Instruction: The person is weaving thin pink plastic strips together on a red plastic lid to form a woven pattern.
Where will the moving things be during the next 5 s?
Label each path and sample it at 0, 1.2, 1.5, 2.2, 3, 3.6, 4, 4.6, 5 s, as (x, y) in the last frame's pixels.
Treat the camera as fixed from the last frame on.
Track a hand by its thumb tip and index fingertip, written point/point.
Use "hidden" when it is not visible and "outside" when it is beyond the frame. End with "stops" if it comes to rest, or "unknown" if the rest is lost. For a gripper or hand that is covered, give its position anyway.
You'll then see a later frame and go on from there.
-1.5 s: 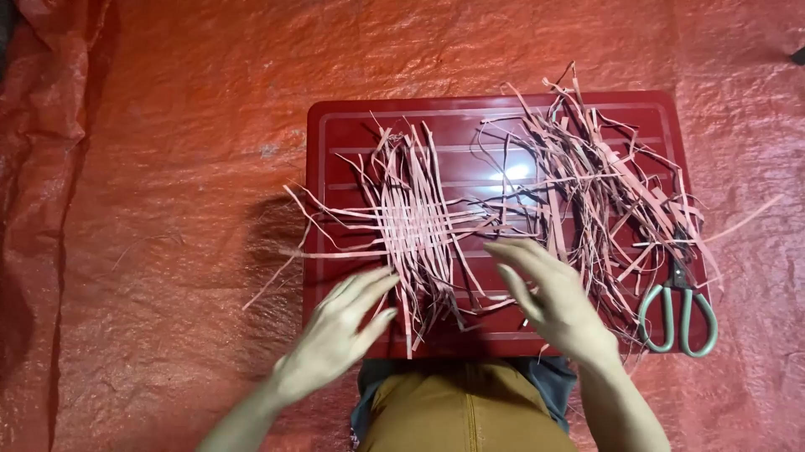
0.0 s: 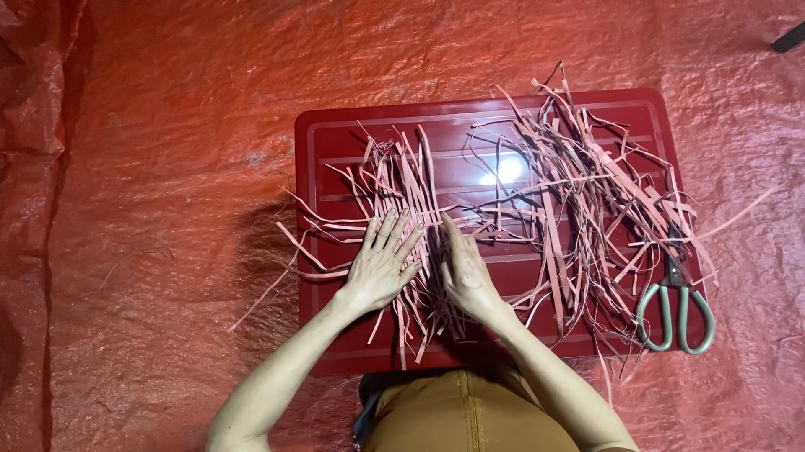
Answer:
long pink plastic strip: hidden hidden hidden hidden hidden hidden hidden (628, 249) (715, 246)
left hand: (422, 265)/(423, 227) (422, 266)/(424, 230) (414, 248)/(416, 215) (411, 269)/(405, 234) (434, 279)/(443, 256) (424, 286)/(436, 258) (428, 290)/(436, 262) stops
right hand: (447, 270)/(442, 213) (449, 272)/(437, 219) (465, 265)/(450, 209) (458, 274)/(440, 245) (593, 248)/(599, 250) (627, 248)/(625, 253) (612, 248)/(617, 252) (619, 245)/(620, 249) (734, 240)/(734, 240)

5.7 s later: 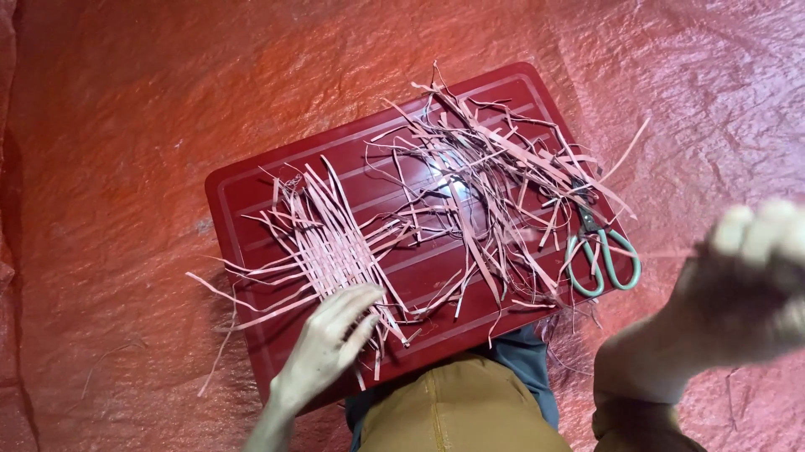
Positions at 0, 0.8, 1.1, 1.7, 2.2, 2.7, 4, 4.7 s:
long pink plastic strip: (477, 234) (331, 304) (293, 290) (282, 234) (268, 236) (274, 242) (282, 242) (280, 249)
left hand: (372, 320)/(381, 294) (188, 373)/(195, 346) (277, 342)/(244, 319) (269, 256)/(286, 240) (256, 246)/(271, 238) (263, 256)/(277, 247) (274, 260)/(286, 254) (277, 265)/(287, 259)
right hand: outside/(788, 294) (389, 257)/(389, 257) (346, 248)/(348, 247) (316, 319)/(298, 271) (294, 316)/(278, 274) (319, 313)/(298, 277) (336, 261)/(323, 243) (332, 254)/(321, 243)

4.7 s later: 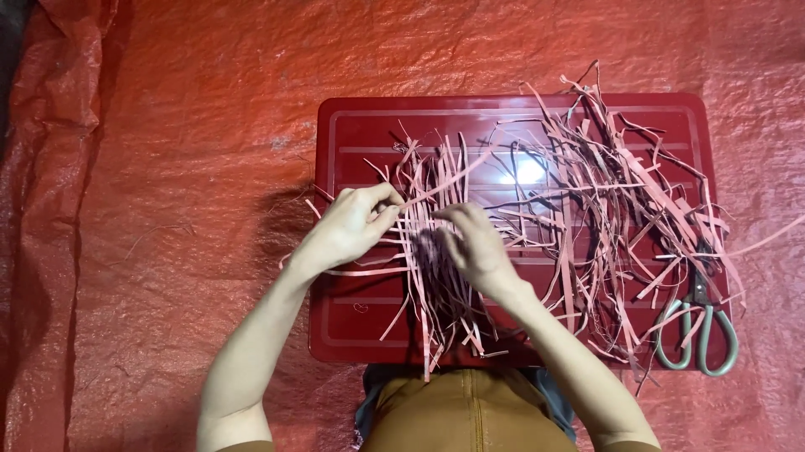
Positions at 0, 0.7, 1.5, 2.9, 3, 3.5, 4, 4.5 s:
long pink plastic strip: (402, 207) (405, 195) (395, 183) (400, 173) (401, 173) (407, 177) (417, 203) (408, 208)
left hand: (395, 222)/(404, 220) (397, 198)/(402, 198) (393, 189)/(397, 192) (395, 176)/(398, 176) (397, 175)/(401, 177) (401, 181)/(408, 175) (404, 208)/(414, 203) (401, 214)/(412, 207)
right hand: (440, 229)/(434, 214) (405, 255)/(402, 226) stops

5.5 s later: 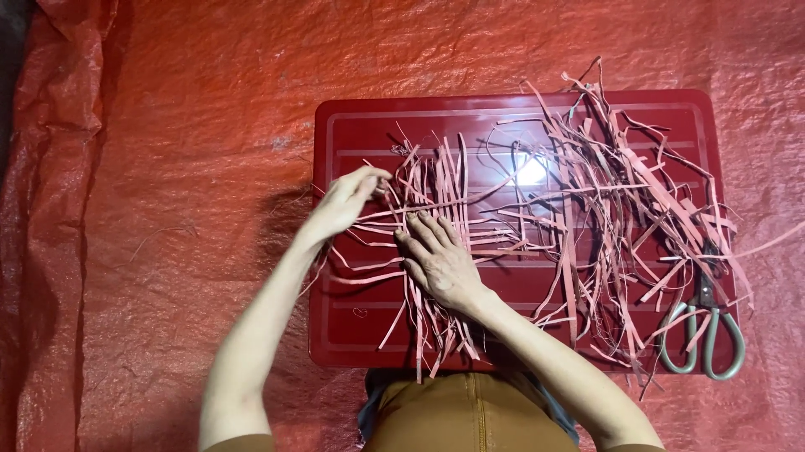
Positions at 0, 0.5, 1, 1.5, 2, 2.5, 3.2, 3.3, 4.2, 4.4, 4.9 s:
left hand: (373, 181)/(392, 177) (362, 216)/(369, 216) (365, 218)/(373, 216) (387, 224)/(389, 222) (406, 204)/(403, 203) (401, 201)/(390, 194) (403, 199)/(400, 197) (399, 200)/(396, 198) (397, 202)/(400, 198) (406, 209)/(410, 204) (396, 186)/(388, 184)

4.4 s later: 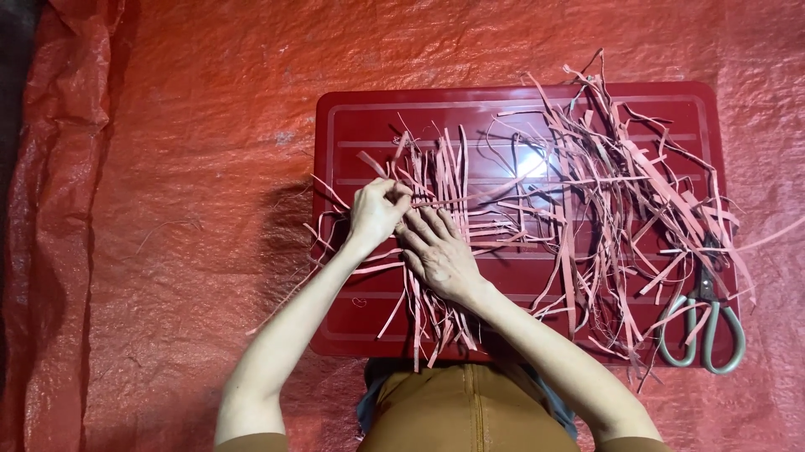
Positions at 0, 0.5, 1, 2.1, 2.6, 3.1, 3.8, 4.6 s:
left hand: (405, 199)/(408, 195) (395, 177)/(388, 176) (387, 181)/(385, 170) (399, 192)/(387, 171) (395, 188)/(393, 179) (394, 190)/(401, 183) (418, 184)/(400, 176) (403, 204)/(416, 191)

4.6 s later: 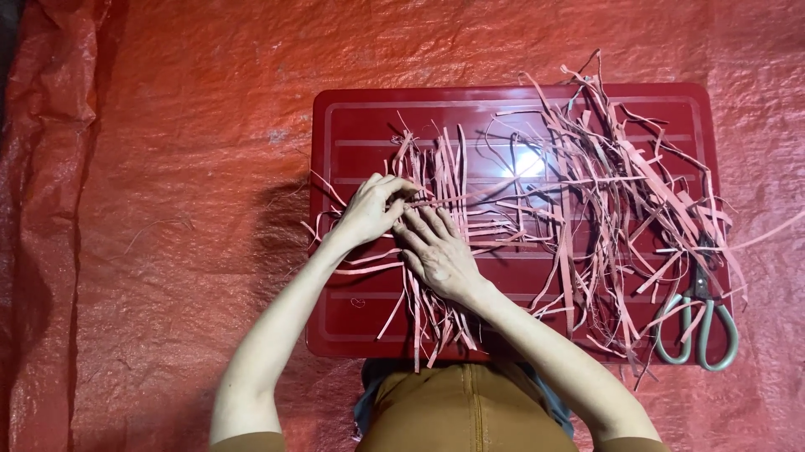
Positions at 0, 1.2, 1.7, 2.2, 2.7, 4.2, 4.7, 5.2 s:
long pink plastic strip: (413, 203) (411, 197) (408, 185) (390, 173) (414, 191) (406, 204) stops
left hand: (402, 203)/(415, 191) (406, 209)/(415, 186) (404, 197)/(412, 185) (399, 200)/(403, 186) (411, 193)/(407, 193) (389, 210)/(394, 207) (394, 213)/(404, 204) (409, 243)/(409, 212)
right hand: (403, 253)/(396, 229) (402, 253)/(398, 230) (403, 252)/(397, 218) (402, 250)/(397, 218) (403, 251)/(399, 220) (409, 247)/(406, 224) (413, 250)/(408, 225) (425, 242)/(419, 225)

